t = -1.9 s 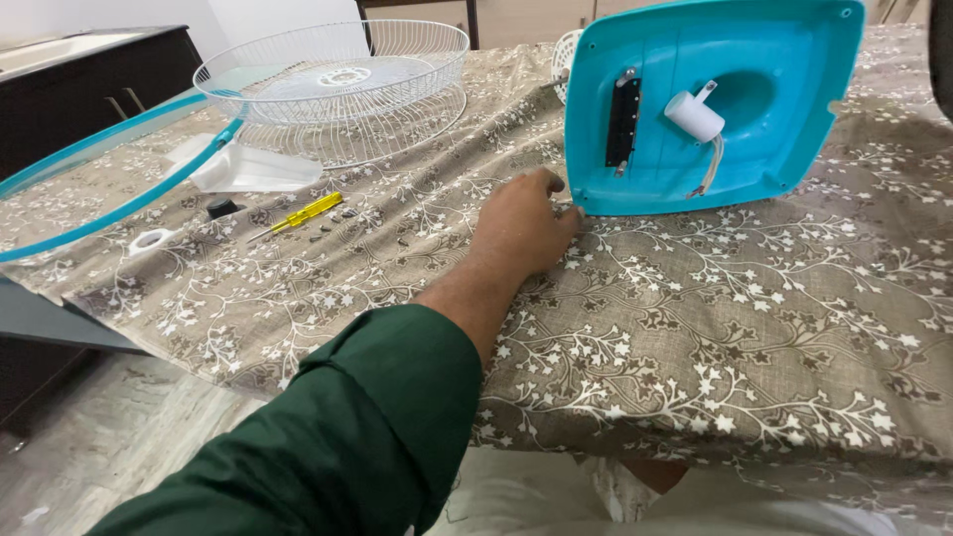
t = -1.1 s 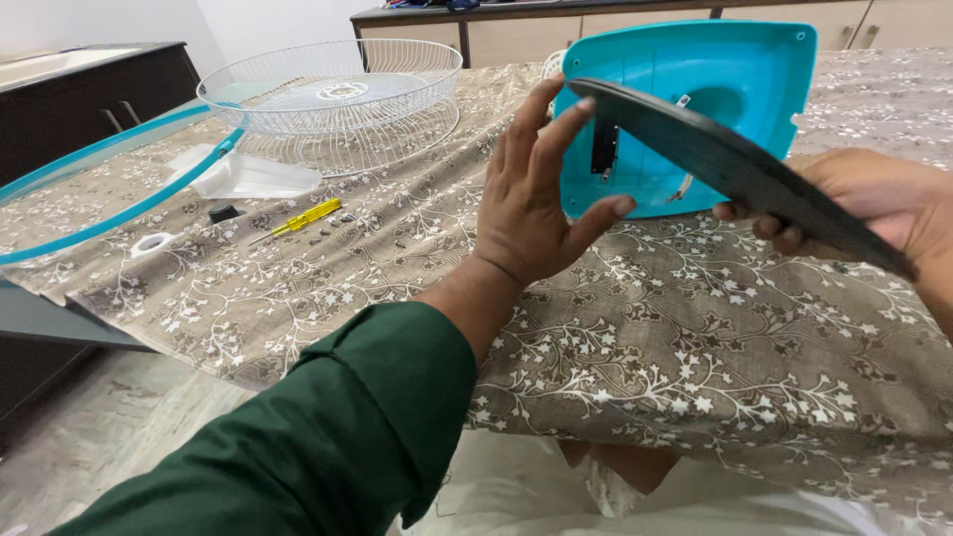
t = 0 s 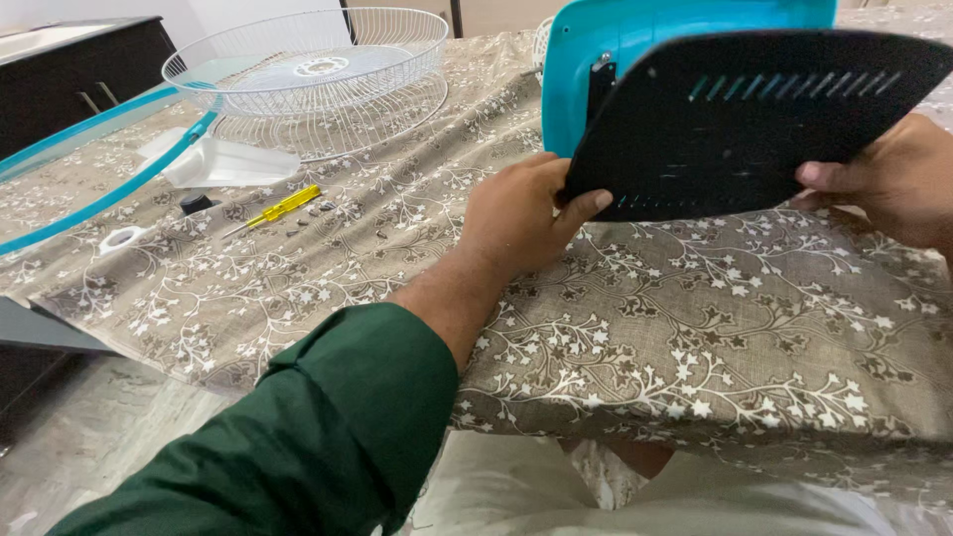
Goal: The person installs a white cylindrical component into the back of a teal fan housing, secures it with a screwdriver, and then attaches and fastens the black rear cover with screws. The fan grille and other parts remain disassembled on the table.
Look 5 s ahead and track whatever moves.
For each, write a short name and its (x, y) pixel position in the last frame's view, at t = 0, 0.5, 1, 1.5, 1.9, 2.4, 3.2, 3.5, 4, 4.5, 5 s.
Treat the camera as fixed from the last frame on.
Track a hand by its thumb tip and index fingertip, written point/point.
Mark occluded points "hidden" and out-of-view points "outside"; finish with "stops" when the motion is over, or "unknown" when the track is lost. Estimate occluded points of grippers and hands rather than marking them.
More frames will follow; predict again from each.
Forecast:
black plastic cover plate: (737, 127) (680, 108) (690, 101) (679, 100) (677, 98) (680, 94) (675, 94) stops
left hand: (608, 196)/(569, 196) (560, 171)/(532, 138) (564, 135)/(525, 90) (574, 134)/(521, 68) (581, 132)/(524, 60) (572, 140)/(522, 69) (547, 101)/(541, 65) (554, 109)/(542, 76) (547, 108)/(541, 112) (547, 114)/(549, 97) (531, 103)/(512, 65)
right hand: (796, 172)/(785, 164) (772, 141)/(826, 129) (766, 131)/(768, 87) (781, 87)/(765, 76) (774, 91)/(767, 86) (772, 100)/(767, 82) (807, 73)/(779, 46) (803, 64)/(771, 66) (752, 106)/(742, 88) (801, 81)/(754, 90) (824, 65)/(738, 59)

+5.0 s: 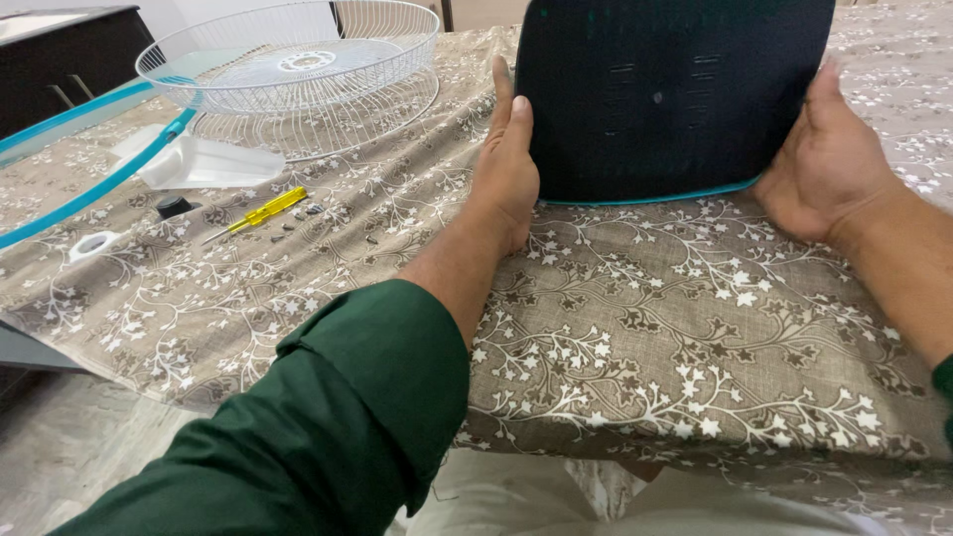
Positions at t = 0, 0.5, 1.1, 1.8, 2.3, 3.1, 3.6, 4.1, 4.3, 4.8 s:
left hand: (519, 100)/(498, 60) (510, 94)/(503, 70) (507, 95)/(509, 81) (523, 97)/(536, 82) (551, 31)/(534, 32) (585, 4)/(555, 14) (588, 104)/(528, 72) (584, 148)/(538, 105) (582, 144)/(539, 101) (566, 186)/(531, 111)
right hand: (828, 61)/(737, 54) (806, 61)/(709, 58) (797, 79)/(720, 74) (749, 93)/(738, 68) (742, 93)/(725, 77) outside/(780, 51) (742, 72)/(765, 59) (707, 150)/(735, 84) (702, 143)/(732, 74) (699, 193)/(710, 162)

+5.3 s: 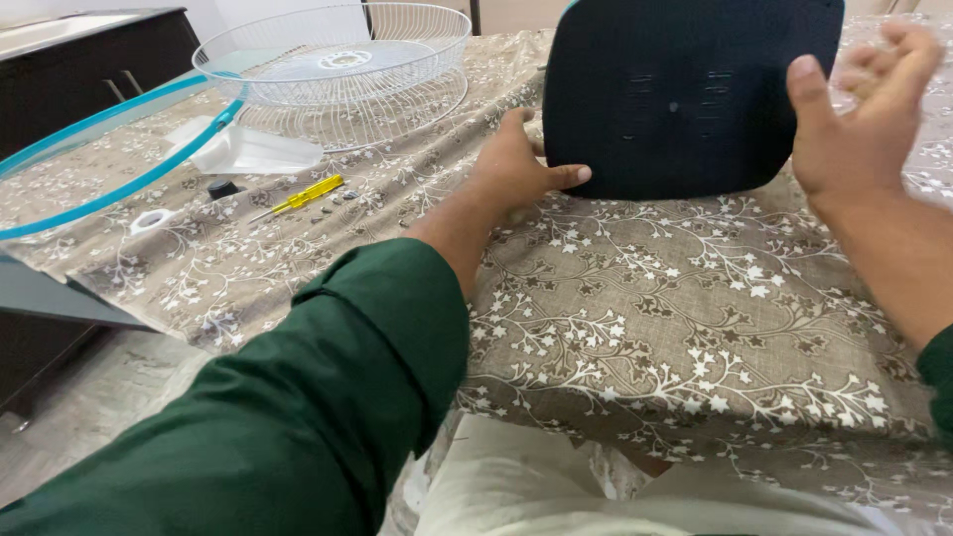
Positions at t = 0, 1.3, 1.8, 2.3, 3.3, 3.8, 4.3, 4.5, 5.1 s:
left hand: (588, 174)/(533, 111) (263, 236)/(255, 235) (281, 228)/(265, 213) (312, 228)/(303, 223) (360, 195)/(353, 190) (321, 173)/(314, 173) (483, 226)/(472, 215) (476, 233)/(450, 218) (337, 223)/(281, 194)
right hand: (803, 88)/(880, 33) (490, 298)/(462, 233) (487, 297)/(458, 234) (485, 300)/(464, 237) (489, 296)/(469, 237) (487, 296)/(469, 237) (494, 252)/(486, 205) (494, 262)/(488, 218) (493, 266)/(475, 250)

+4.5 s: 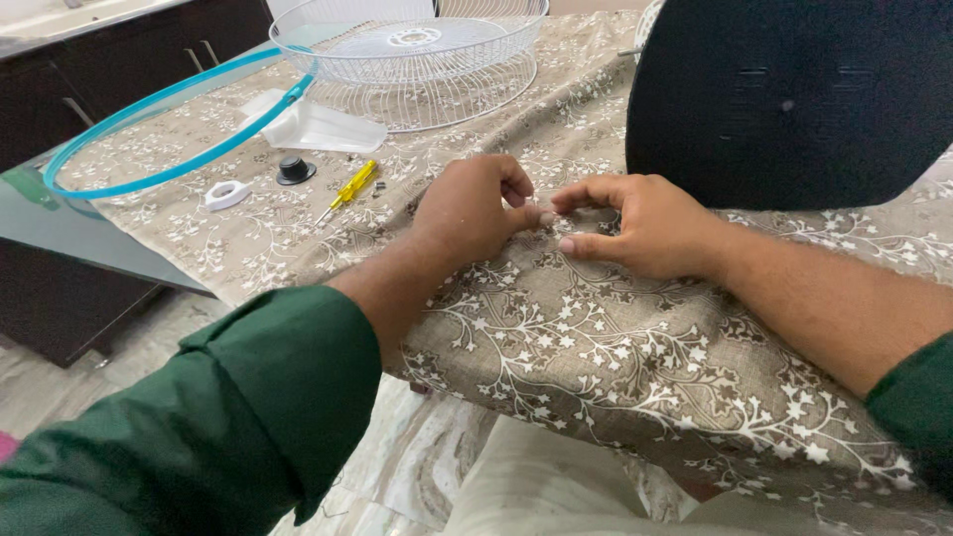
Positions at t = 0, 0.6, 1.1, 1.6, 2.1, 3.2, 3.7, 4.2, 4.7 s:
small metal screw: hidden hidden (573, 246) hidden hidden (679, 153) (680, 60) hidden hidden
left hand: (547, 220)/(519, 202) (401, 199)/(345, 166) (397, 203)/(335, 165) (396, 201)/(338, 165) (432, 190)/(406, 156) (681, 157)/(681, 162) (674, 61)/(671, 87) (661, 48)/outside (666, 49)/outside
right hand: (565, 252)/(559, 205) (562, 256)/(543, 238) (583, 249)/(559, 244) (574, 250)/(562, 246) (642, 223)/(632, 213) (695, 140)/(701, 144) (687, 66)/(683, 63) (683, 11)/(698, 8) outside

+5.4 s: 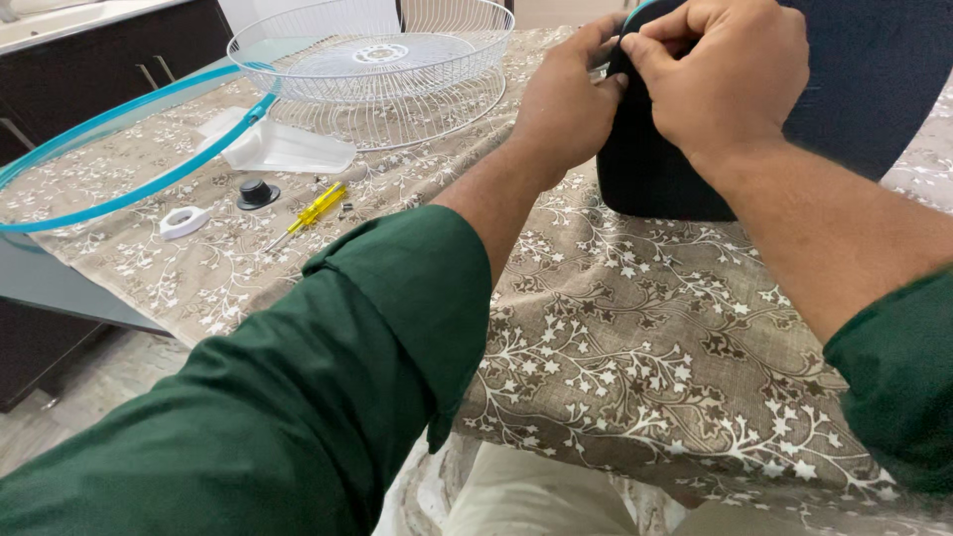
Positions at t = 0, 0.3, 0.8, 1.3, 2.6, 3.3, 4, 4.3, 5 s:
yellow screwdriver: (311, 213) (311, 213) (311, 213) (312, 208) (640, 98) (635, 96) (637, 88) (646, 108) (626, 95)
left hand: (622, 81)/(625, 14) (622, 87)/(628, 14) (469, 151)/(460, 148) (292, 223)/(268, 213) (617, 70)/(625, 113) (623, 52)/(623, 99) (628, 41)/(621, 93) (648, 51)/(624, 97) (640, 25)/(626, 94)
right hand: (635, 40)/(647, 37) (634, 39)/(659, 42) (565, 202)/(586, 198) (550, 244)/(565, 238) (635, 111)/(612, 138) (647, 62)/(621, 101) (659, 72)/(618, 95) (642, 70)/(611, 102) (642, 65)/(615, 91)

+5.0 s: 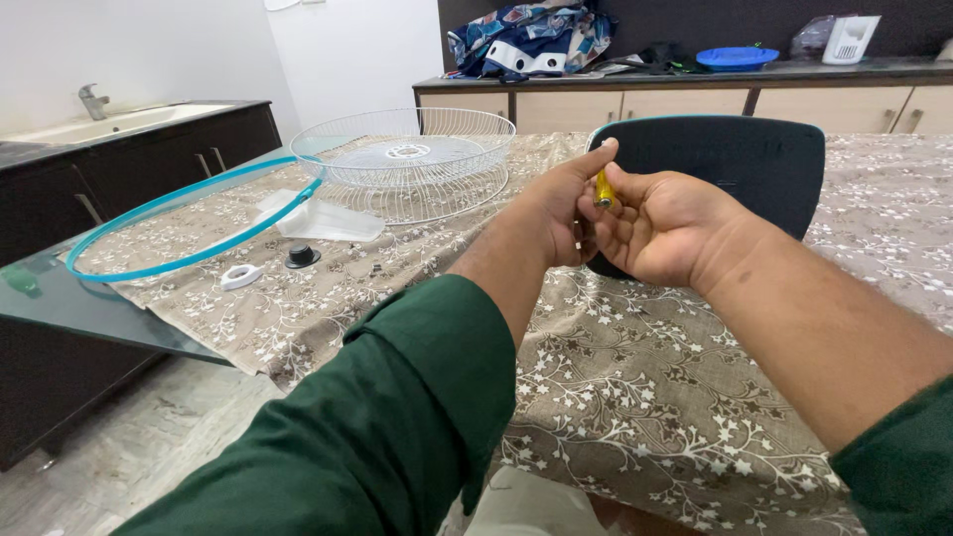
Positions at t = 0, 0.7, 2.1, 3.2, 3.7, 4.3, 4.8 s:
yellow screwdriver: (603, 185) (609, 184) (600, 156) (599, 159) (622, 197) (604, 157) (580, 228)
left hand: (612, 138)/(605, 183) (622, 162)/(627, 181) (592, 164)/(581, 188) (594, 183)/(586, 187) (633, 180)/(646, 199) (593, 199)/(592, 197) (599, 260)/(578, 259)
right hand: (615, 165)/(596, 181) (672, 156)/(712, 61) (659, 188)/(671, 111) (660, 186)/(668, 115) (663, 188)/(668, 116) (677, 189)/(668, 117) (653, 192)/(671, 123)

